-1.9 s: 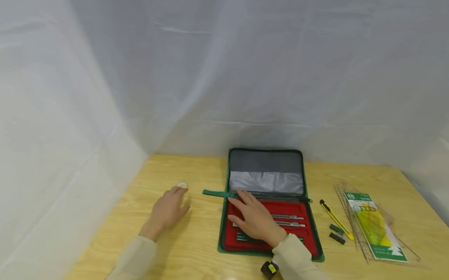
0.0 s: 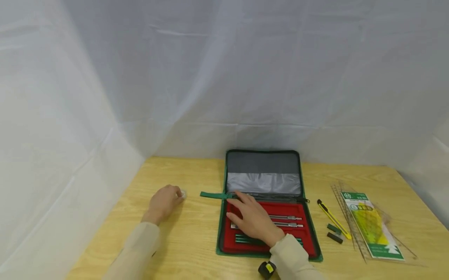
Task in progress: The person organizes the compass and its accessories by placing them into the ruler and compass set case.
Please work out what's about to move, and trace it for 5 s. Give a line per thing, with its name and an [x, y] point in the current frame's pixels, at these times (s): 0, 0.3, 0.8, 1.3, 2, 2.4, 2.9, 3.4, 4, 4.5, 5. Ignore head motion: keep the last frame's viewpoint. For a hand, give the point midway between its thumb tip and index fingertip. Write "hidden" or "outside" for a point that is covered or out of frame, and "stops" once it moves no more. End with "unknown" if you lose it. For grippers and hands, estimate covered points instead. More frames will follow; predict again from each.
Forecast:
small roll of clear tape: [182, 194] [192, 188] [217, 192] [233, 205] [238, 208] stops
left hand: [178, 197] [188, 193] [213, 196] [231, 201] [233, 205] [227, 203] [228, 205] [228, 205] [226, 206] [232, 211] [234, 214]
right hand: [221, 205] [228, 203] [238, 202] [245, 204] [244, 206] [236, 206] [236, 209] [237, 207] [237, 207] [244, 209] [249, 209]

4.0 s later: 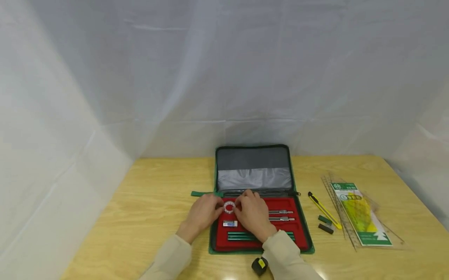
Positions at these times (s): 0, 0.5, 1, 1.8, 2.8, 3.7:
left hand: [218, 205] [224, 209] [226, 213] [245, 209] [258, 214] [252, 214]
right hand: [229, 205] [236, 206] [241, 207] [271, 204] [310, 202] [311, 198]

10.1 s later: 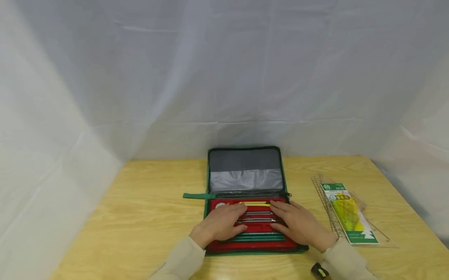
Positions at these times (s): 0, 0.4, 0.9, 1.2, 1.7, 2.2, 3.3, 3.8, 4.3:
small green lead case: [303, 218] [303, 218] [303, 218] [303, 218] [302, 216] [302, 214] [265, 217] [254, 225] [255, 226]
left hand: [241, 215] [242, 213] [247, 211] [251, 215] [254, 219] [249, 218] [228, 218] [228, 220] [237, 226]
right hand: [262, 213] [262, 212] [287, 205] [296, 209] [294, 216] [296, 216] [256, 217] [248, 224] [249, 225]

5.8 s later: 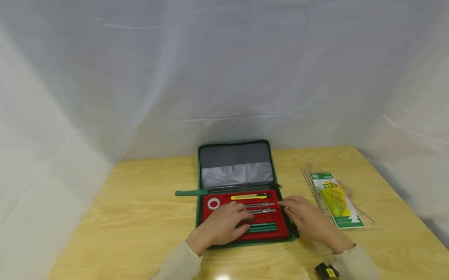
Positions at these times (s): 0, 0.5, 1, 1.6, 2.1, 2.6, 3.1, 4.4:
small black lead case: [295, 231] [295, 231] [295, 229] [296, 228] [297, 230] [292, 219] [258, 215] hidden
left hand: [245, 220] [255, 220] [258, 221] [253, 222] [250, 222] [243, 219] [228, 216] [221, 221]
right hand: [273, 205] [288, 212] [288, 226] [291, 227] [291, 232] [285, 222] [253, 217] [233, 221]

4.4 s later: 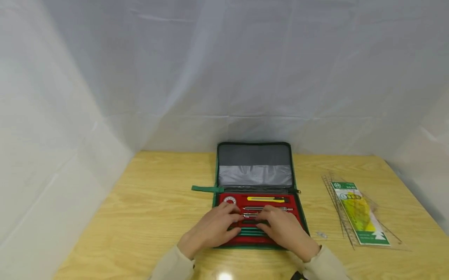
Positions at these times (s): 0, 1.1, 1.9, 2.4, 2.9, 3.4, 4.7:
small black lead case: hidden [252, 222] [267, 222] hidden hidden hidden hidden
small clear plastic compass accessory: [321, 234] [321, 234] [321, 234] [321, 234] [321, 233] [304, 221] [290, 223]
left hand: [236, 221] [241, 227] [259, 218] [273, 221] [274, 222] [267, 219] [279, 228]
right hand: [249, 223] [247, 226] [291, 213] [311, 227] [311, 230] [297, 221] [287, 223]

